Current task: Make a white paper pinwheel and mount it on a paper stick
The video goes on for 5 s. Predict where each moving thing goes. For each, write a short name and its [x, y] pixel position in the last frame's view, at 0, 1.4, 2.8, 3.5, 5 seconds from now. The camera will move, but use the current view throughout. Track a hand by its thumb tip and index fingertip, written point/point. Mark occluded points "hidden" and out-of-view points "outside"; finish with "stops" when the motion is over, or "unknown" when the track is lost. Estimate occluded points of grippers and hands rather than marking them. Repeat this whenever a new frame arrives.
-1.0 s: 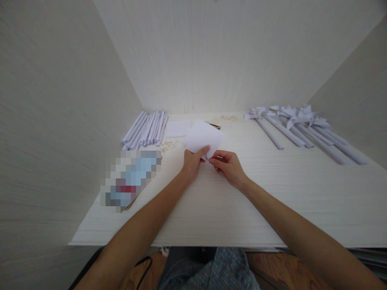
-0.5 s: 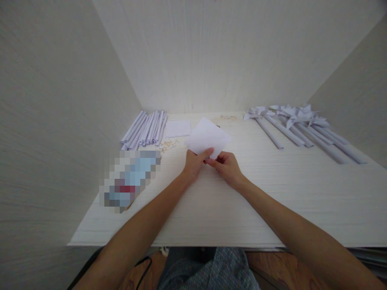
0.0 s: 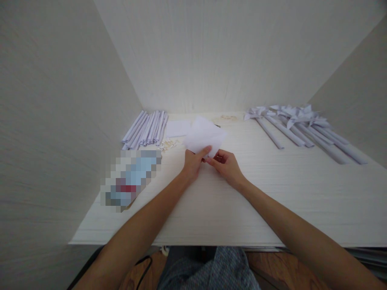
left hand: [212, 147]/[208, 145] [214, 149]/[209, 149] [203, 140]/[203, 146] [211, 148]/[206, 148] [210, 147]/[205, 148]
right hand: [205, 159]/[208, 160] [206, 158]/[208, 162] [218, 155]/[222, 156] [208, 155]/[212, 162] [209, 154]/[212, 164]

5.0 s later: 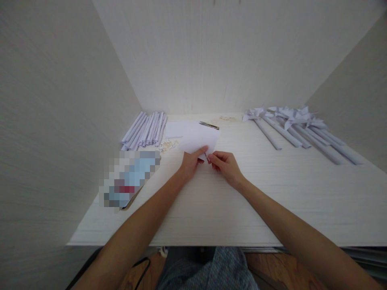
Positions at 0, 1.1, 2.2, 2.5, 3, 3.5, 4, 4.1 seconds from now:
white paper pinwheel sheet: [200, 139] [197, 139] [205, 143] [208, 144] [210, 146] [212, 147] [212, 156] [212, 156]
left hand: [209, 148]/[204, 148] [209, 147]/[204, 145] [203, 144]/[201, 143] [208, 146]/[204, 145] [211, 150]/[207, 149] [213, 149]/[210, 148] [213, 156]/[210, 156] [213, 157]/[211, 155]
right hand: [207, 155]/[210, 164] [212, 155]/[217, 147] [212, 154]/[213, 155] [214, 150]/[215, 154] [215, 151]/[217, 155] [215, 151]/[225, 149] [214, 157]/[222, 142] [214, 157]/[221, 142]

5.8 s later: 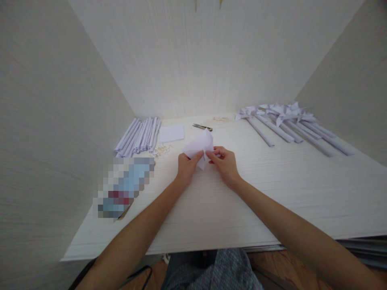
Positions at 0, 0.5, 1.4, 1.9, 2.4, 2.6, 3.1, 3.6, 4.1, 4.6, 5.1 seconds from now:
white paper pinwheel sheet: [201, 148] [202, 148] [201, 148] [205, 149] [207, 162] [208, 163] [199, 152] [199, 150] [202, 150] stops
left hand: [204, 151]/[203, 150] [204, 151]/[203, 150] [204, 151]/[202, 151] [206, 152]/[205, 152] [209, 160]/[208, 158] [210, 163]/[210, 159] [199, 149]/[197, 147] [202, 150]/[201, 152] [203, 152]/[202, 152] stops
right hand: [206, 152]/[209, 158] [206, 152]/[209, 158] [206, 151]/[211, 158] [206, 152]/[211, 152] [208, 161]/[211, 157] [208, 163]/[210, 159] [210, 157]/[213, 152] [204, 153]/[204, 156] [205, 151]/[207, 158] stops

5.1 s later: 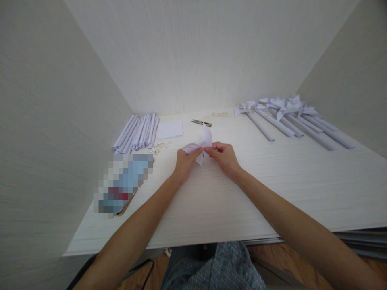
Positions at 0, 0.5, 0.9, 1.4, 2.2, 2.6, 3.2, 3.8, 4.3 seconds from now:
white paper pinwheel sheet: [201, 145] [202, 145] [202, 145] [201, 145] [207, 149] [207, 155] [199, 146] stops
left hand: [203, 148]/[201, 148] [203, 148]/[202, 148] [203, 148]/[202, 149] [203, 148]/[202, 148] [205, 149]/[204, 150] [206, 156]/[207, 158] [196, 145]/[193, 150] stops
right hand: [204, 149]/[207, 153] [204, 149]/[206, 153] [203, 149]/[206, 153] [203, 148]/[207, 153] [210, 149]/[221, 137] [209, 156]/[215, 139] [210, 150]/[211, 142] [201, 160]/[197, 155] [199, 158]/[198, 153]

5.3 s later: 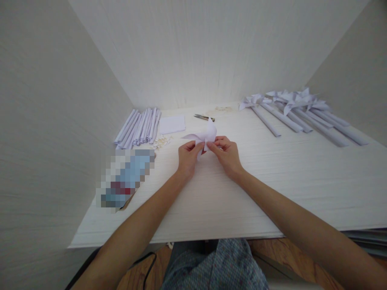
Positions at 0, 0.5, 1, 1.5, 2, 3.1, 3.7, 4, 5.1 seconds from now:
white paper pinwheel sheet: [204, 137] [205, 137] [206, 137] [203, 137] [214, 144] [199, 170] [202, 166] [207, 153] [200, 137]
small wooden pin: hidden hidden hidden hidden hidden [168, 137] [180, 137] [186, 138] [206, 142]
left hand: [206, 142]/[204, 147] [206, 142]/[204, 147] [207, 143]/[206, 147] [202, 140]/[202, 145] [210, 146]/[207, 152] [194, 168]/[199, 161] [196, 167]/[201, 162] [202, 156]/[205, 154] [200, 141]/[200, 145]
right hand: [207, 143]/[208, 149] [207, 143]/[208, 150] [208, 143]/[210, 149] [220, 139]/[218, 142] [222, 141]/[223, 144] [170, 136]/[172, 137] [181, 134]/[183, 134] [212, 147]/[215, 145] [208, 144]/[208, 148]

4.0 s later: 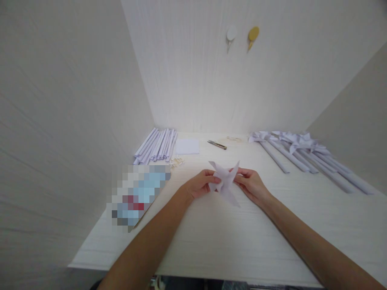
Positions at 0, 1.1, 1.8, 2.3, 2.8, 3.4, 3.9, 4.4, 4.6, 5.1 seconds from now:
white paper pinwheel sheet: [226, 180] [218, 163] [219, 164] [220, 164] stops
small wooden pin: [204, 162] [224, 169] stops
left hand: [222, 183]/[222, 181] [217, 167]/[217, 171] [219, 168]/[218, 173] [219, 169]/[218, 175] [219, 169]/[218, 174] [219, 169]/[217, 176] [218, 171]/[217, 176] [219, 170]/[217, 176] [219, 169]/[218, 176] [218, 171]/[221, 174]

